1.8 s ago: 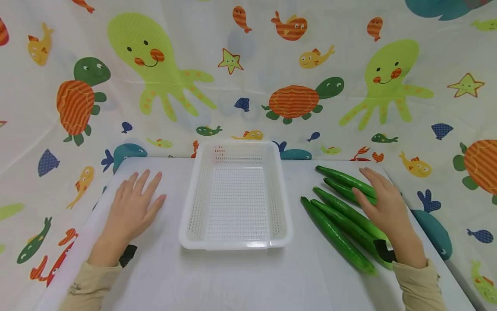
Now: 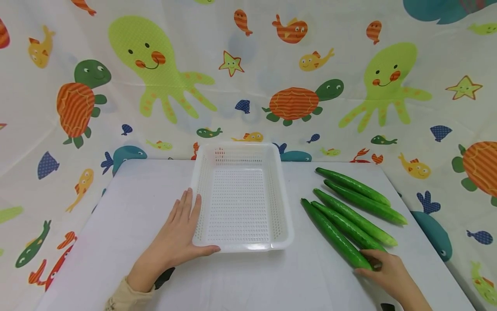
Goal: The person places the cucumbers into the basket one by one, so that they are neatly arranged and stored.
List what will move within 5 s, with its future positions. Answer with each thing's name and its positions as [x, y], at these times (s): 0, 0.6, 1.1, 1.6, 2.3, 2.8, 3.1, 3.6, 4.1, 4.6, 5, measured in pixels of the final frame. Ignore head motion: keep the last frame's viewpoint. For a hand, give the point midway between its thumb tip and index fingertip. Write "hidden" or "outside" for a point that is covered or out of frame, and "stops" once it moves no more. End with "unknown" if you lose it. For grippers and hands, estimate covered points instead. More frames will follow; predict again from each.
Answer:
green cucumber: [337, 238] [337, 238] [337, 238] [331, 233] [326, 204] [312, 181] [297, 170] [271, 164] [249, 170] [240, 175] [236, 182]
right hand: [355, 264] [355, 264] [354, 264] [350, 257] [340, 234] [324, 209] [307, 196] [281, 182] [255, 178] [243, 183] [239, 186]

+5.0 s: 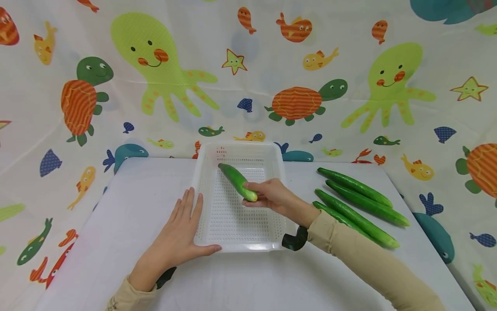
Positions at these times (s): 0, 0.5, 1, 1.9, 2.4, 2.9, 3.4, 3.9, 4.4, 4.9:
green cucumber: [238, 181] [228, 189] [221, 199] [213, 205] stops
green cucumber: [342, 219] [342, 219] [342, 219] [342, 219] [342, 219] [342, 219] [342, 219] [342, 219] [360, 237] [357, 236]
right hand: [240, 185] [226, 205] [214, 223] [209, 219] [237, 193] [295, 179] [352, 182] [386, 218] [380, 257] [377, 258]

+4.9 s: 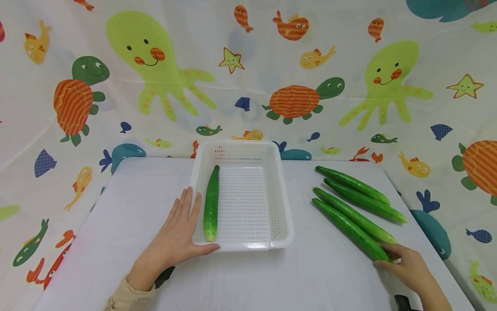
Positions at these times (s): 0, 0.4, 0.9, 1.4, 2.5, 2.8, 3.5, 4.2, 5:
green cucumber: [353, 232] [351, 223] [344, 202] [328, 177] [252, 183] [246, 183] [231, 193] [224, 201] [235, 203]
right hand: [375, 256] [372, 252] [359, 233] [339, 208] [262, 197] [253, 196] [230, 212] [216, 229] [236, 190]

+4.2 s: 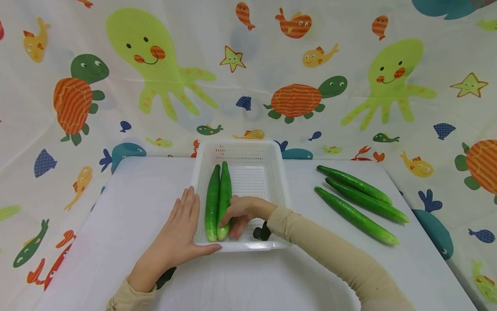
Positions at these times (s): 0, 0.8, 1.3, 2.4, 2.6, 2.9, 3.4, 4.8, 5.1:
green cucumber: [225, 200] [236, 205] stops
green cucumber: [356, 216] [356, 216] [356, 216] [356, 216] [359, 218] [360, 218] [358, 214] [318, 179] [299, 175]
right hand: [217, 229] [237, 190] [284, 174] [377, 220] [378, 234] [378, 238] [376, 239] [329, 206] [311, 195]

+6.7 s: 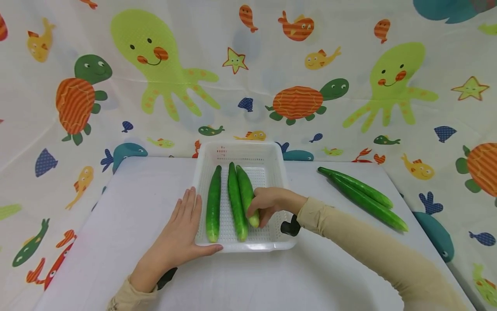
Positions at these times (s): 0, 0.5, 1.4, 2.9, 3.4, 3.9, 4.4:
green cucumber: [247, 195] [243, 203] stops
right hand: [244, 216] [241, 227] [246, 197] [397, 197] [386, 219] [387, 221] [384, 214]

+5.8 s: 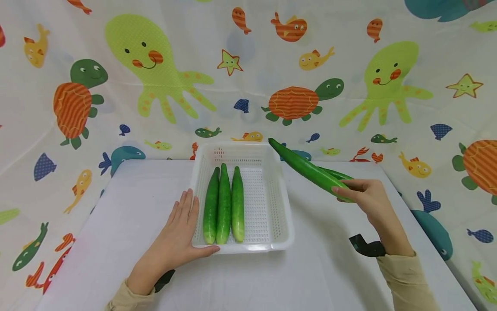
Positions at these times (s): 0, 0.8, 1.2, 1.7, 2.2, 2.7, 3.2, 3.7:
green cucumber: [310, 171] [275, 174] [261, 179] [249, 190] [250, 196] [251, 201] stops
right hand: [332, 185] [286, 180] [267, 180] [248, 204] [248, 215] [247, 220] [247, 200] [272, 174]

